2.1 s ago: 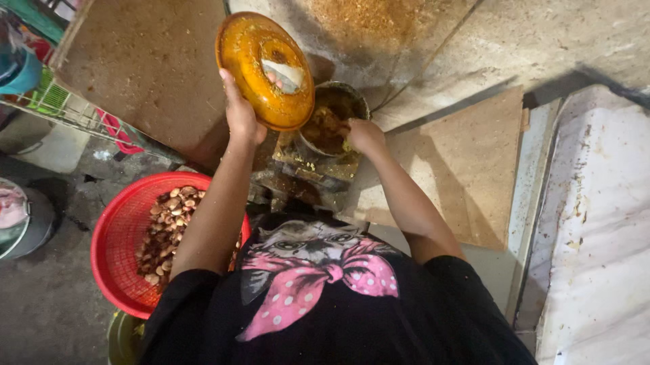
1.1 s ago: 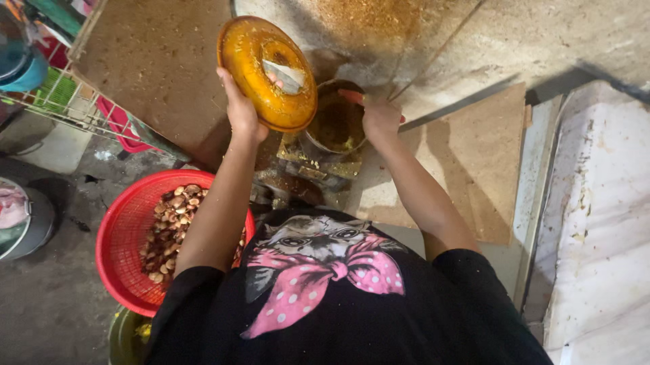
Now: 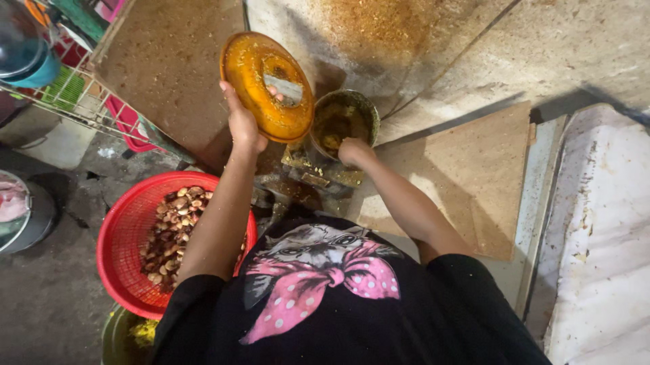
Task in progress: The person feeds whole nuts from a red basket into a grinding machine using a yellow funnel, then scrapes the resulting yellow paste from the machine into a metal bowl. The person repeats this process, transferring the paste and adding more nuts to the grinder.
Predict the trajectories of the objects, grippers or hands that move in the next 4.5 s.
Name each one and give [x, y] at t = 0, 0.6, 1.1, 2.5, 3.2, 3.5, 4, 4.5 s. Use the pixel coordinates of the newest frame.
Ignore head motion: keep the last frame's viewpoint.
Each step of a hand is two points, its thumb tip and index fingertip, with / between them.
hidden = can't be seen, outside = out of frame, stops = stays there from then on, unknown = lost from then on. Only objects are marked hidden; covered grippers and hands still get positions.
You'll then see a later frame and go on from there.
yellow round lid with hole: [267, 86] [268, 86] [269, 87] [273, 85] [268, 84] [256, 76] [274, 77] [271, 82]
red plastic spatula: [342, 145] [334, 136] [348, 121] [358, 128] [350, 124] [343, 122] [339, 127] [348, 135]
left hand: [218, 84]/[259, 77] [222, 86]/[260, 78] [226, 85]/[263, 79] [225, 85]/[259, 74] [222, 83]/[258, 75] [207, 79]/[244, 68] [225, 75]/[263, 69] [224, 80]/[263, 75]
right hand: [348, 158]/[347, 157] [340, 147]/[338, 147] [339, 126]/[348, 128] [364, 141]/[361, 118] [350, 119]/[349, 122] [338, 123]/[338, 121] [328, 137]/[333, 136] [346, 141]/[355, 141]

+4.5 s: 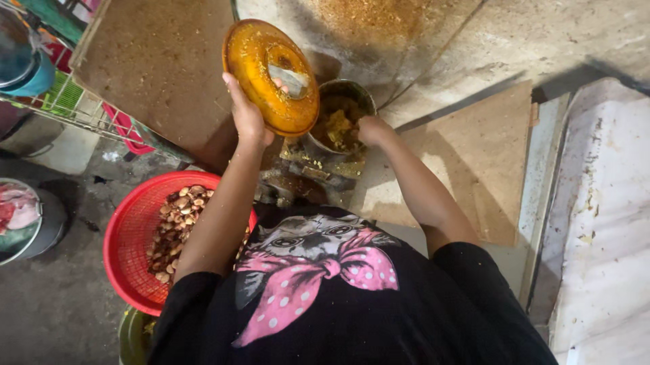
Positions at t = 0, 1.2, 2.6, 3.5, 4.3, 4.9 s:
yellow round lid with hole: [271, 77] [273, 82] [257, 83] [256, 84] [268, 78] [282, 80]
red plastic spatula: [354, 128] [372, 97] [350, 135] [345, 128] [361, 100] [341, 121]
left hand: [222, 78]/[263, 70] [221, 76]/[261, 67] [205, 83]/[245, 75] [204, 84]/[245, 74] [215, 79]/[257, 69] [228, 78]/[265, 67]
right hand: [353, 133]/[362, 133] [375, 96]/[377, 96] [350, 144]/[351, 144] [356, 131]/[356, 133] [365, 96]/[369, 102] [335, 123]/[338, 122]

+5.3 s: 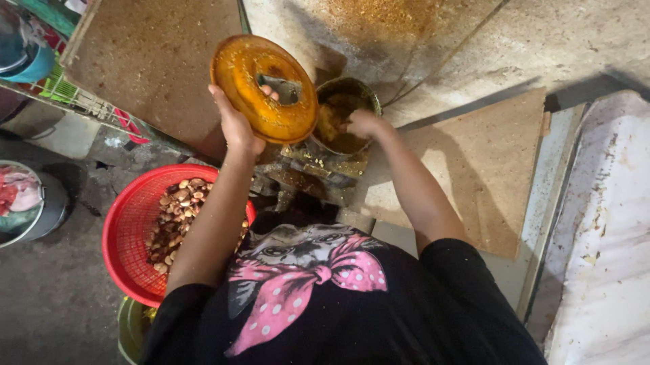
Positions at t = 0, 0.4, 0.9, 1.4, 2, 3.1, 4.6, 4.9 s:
yellow round lid with hole: [265, 89] [252, 87] [254, 89] [254, 99] [251, 94] [248, 92] [252, 90] [246, 93]
red plastic spatula: [344, 125] [353, 110] [355, 104] [368, 94] [351, 141] [350, 114] [345, 86] [363, 105]
left hand: [208, 88]/[252, 75] [193, 88]/[238, 75] [194, 90]/[239, 76] [200, 102]/[237, 87] [192, 96]/[236, 82] [192, 95]/[235, 80] [195, 90]/[238, 79] [189, 94]/[230, 80]
right hand: [344, 127]/[349, 125] [355, 117]/[360, 111] [366, 108]/[360, 102] [361, 95]/[362, 93] [356, 141]/[359, 144] [354, 109]/[354, 110] [356, 91]/[352, 89] [369, 113]/[371, 113]

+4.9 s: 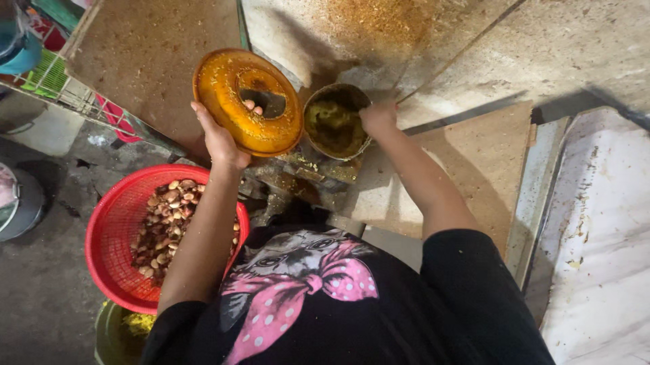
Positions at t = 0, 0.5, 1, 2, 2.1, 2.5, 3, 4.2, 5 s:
red plastic spatula: [363, 111] [352, 147] [341, 119] [336, 137] [334, 138] [339, 139] [337, 140] [347, 96] [344, 141]
right hand: [370, 119]/[371, 119] [356, 153]/[357, 154] [340, 130]/[341, 132] [333, 141]/[342, 139] [344, 142]/[346, 141] [350, 146]/[351, 142] [348, 142]/[344, 138] [352, 99]/[360, 102] [351, 146]/[351, 143]

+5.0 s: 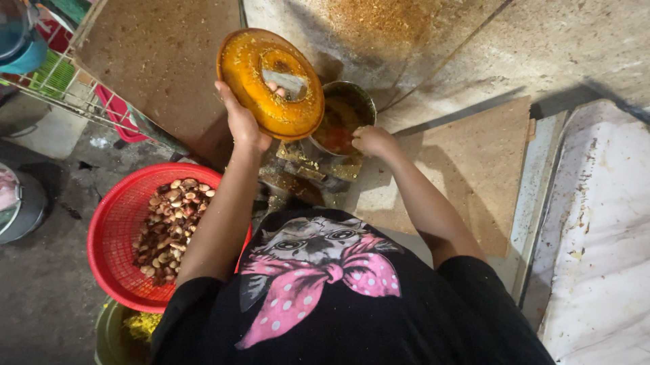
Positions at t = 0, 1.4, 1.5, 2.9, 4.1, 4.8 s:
red plastic spatula: [350, 138] [353, 130] [360, 113] [359, 95] [344, 138] [361, 121]
left hand: [215, 83]/[258, 73] [204, 81]/[248, 69] [204, 86]/[245, 72] [213, 82]/[255, 73] [199, 84]/[242, 70] [200, 81]/[243, 68]
right hand: [357, 142]/[357, 140] [363, 132]/[361, 130] [375, 116]/[371, 114] [359, 100]/[362, 99] [349, 144]/[351, 145] [372, 130]/[369, 123]

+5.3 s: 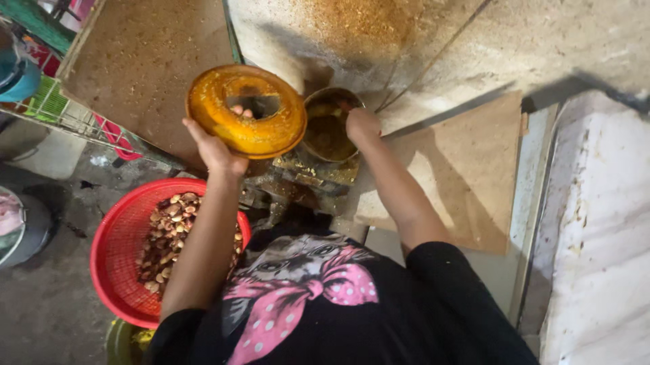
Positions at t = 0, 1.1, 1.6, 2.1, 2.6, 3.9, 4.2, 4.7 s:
red plastic spatula: [350, 109] [334, 152] [349, 120] [355, 145] [338, 156] [340, 124] [329, 125] [336, 140]
right hand: [356, 121]/[353, 116] [343, 158]/[341, 155] [354, 125]/[356, 128] [360, 148]/[362, 149] [342, 160]/[345, 158] [352, 125]/[350, 128] [327, 121]/[330, 123] [343, 135]/[347, 137]

